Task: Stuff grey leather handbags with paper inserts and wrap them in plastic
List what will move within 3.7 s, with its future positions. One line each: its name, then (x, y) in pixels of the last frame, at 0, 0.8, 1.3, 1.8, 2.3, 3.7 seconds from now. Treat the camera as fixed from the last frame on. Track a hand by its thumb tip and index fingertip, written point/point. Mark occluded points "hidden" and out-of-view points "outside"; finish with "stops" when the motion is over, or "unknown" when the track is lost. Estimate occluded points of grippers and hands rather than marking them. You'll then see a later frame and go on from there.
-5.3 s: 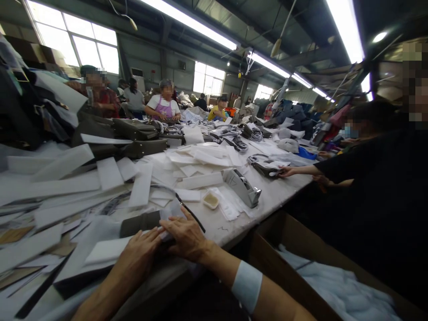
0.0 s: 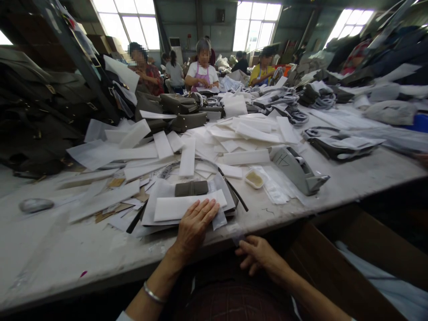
strip of clear tape: (237, 238) (223, 240) (218, 224) (214, 202) (213, 201) (211, 200)
left hand: (207, 217)/(219, 205) (209, 215)/(219, 205) (214, 224)/(220, 208) (210, 218)/(220, 211) (208, 216)/(218, 215) (215, 218)/(217, 212)
right hand: (236, 242)/(237, 246) (221, 256)/(225, 271) (211, 234)/(215, 248) (223, 197)/(216, 196) (225, 224)/(212, 208) (216, 205)/(217, 210)

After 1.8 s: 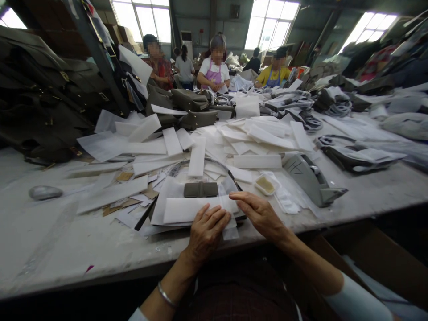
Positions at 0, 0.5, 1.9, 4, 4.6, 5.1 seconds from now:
strip of clear tape: hidden hidden hidden hidden (341, 194) (258, 197)
right hand: (238, 203)/(230, 200) (237, 231)/(224, 213) (229, 210)/(229, 215) (329, 177)/(331, 181) (342, 197)/(352, 207) (265, 198)/(266, 201)

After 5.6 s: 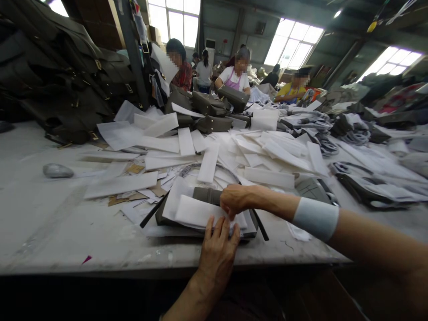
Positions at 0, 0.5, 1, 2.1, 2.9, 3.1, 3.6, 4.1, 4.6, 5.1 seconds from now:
grey leather handbag with white padding: (206, 210) (207, 209) (208, 210) (229, 214) (229, 215) (229, 215) (231, 215) (230, 215) (229, 215) (234, 215)
strip of clear tape: (227, 215) (229, 206) hidden hidden hidden hidden hidden hidden hidden hidden
left hand: (235, 239)/(239, 225) (233, 236)/(239, 225) (233, 236)/(240, 226) (210, 239)/(215, 229) (195, 243)/(200, 244) (195, 249)/(200, 242) (193, 241)/(200, 226) (185, 239)/(193, 220) (187, 241)/(176, 211) (194, 247)/(179, 214)
right hand: (232, 220)/(230, 215) (231, 206)/(223, 186) (235, 188)/(233, 176) (228, 235)/(216, 222) (211, 239)/(204, 225) (209, 239)/(203, 225) (204, 246)/(203, 224) (203, 243)/(203, 222) (203, 245)/(204, 223) (212, 245)/(209, 225)

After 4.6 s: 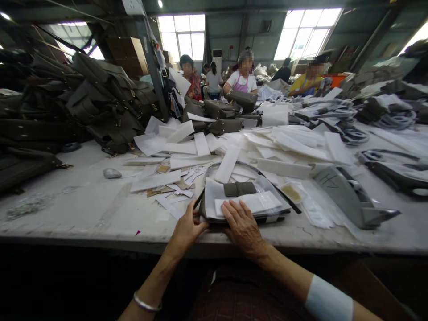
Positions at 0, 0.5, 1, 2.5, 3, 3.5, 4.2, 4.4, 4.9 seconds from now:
long strip of clear tape: hidden hidden hidden hidden (360, 211) (361, 227) (344, 237) (353, 236) (312, 227)
left hand: (208, 221)/(198, 199) (214, 225)/(200, 200) (224, 221)/(231, 208) (221, 225)/(226, 210) unknown
right hand: (222, 225)/(221, 206) (229, 224)/(226, 207) (231, 220)/(223, 212) (317, 175)/(318, 177) (348, 224)/(345, 221) (357, 214)/(353, 219) (356, 245)/(343, 235) (359, 237)/(351, 237) (311, 260)/(311, 259)

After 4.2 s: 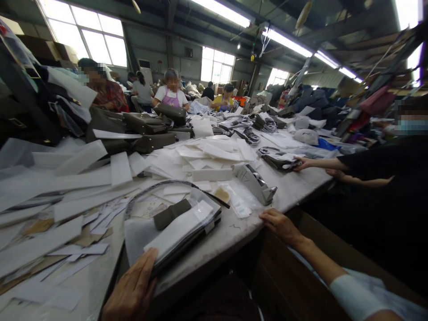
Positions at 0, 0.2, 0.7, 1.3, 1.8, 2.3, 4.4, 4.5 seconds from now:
grey leather handbag with white padding: (174, 231) (174, 230) (173, 231) (176, 232) (163, 236) (157, 232) (158, 218) (168, 216)
long strip of clear tape: (259, 220) (262, 218) (233, 230) (163, 295) (154, 258) (117, 276) (108, 309) (115, 307)
left hand: (152, 274)/(156, 252) (152, 276)/(156, 252) (152, 276)/(156, 253) (147, 280)/(155, 259) (143, 281)/(150, 256) (111, 289)/(123, 255) (111, 286)/(99, 266) (117, 284)/(109, 264)
right hand: (265, 223)/(258, 219) (265, 217)/(262, 219) (235, 265)/(235, 263) (135, 263)/(134, 261) (136, 208)/(138, 206) (165, 211)/(174, 219) unknown

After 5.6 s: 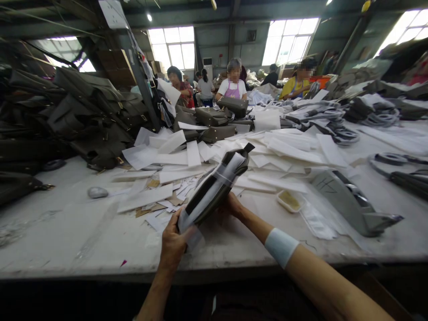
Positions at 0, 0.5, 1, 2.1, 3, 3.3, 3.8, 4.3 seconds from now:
grey leather handbag with white padding: (213, 191) (204, 187) (224, 196) (252, 200) (254, 204) stops
long strip of clear tape: (193, 237) (188, 235) (205, 234) (234, 236) (236, 226) (235, 232) (230, 231) (233, 220)
left hand: (194, 224)/(184, 207) (189, 221)/(177, 206) (202, 226)/(194, 211) (217, 221)/(220, 205) (226, 231)/(236, 219) (223, 230)/(236, 219) (222, 231)/(235, 217) (219, 224)/(234, 207)

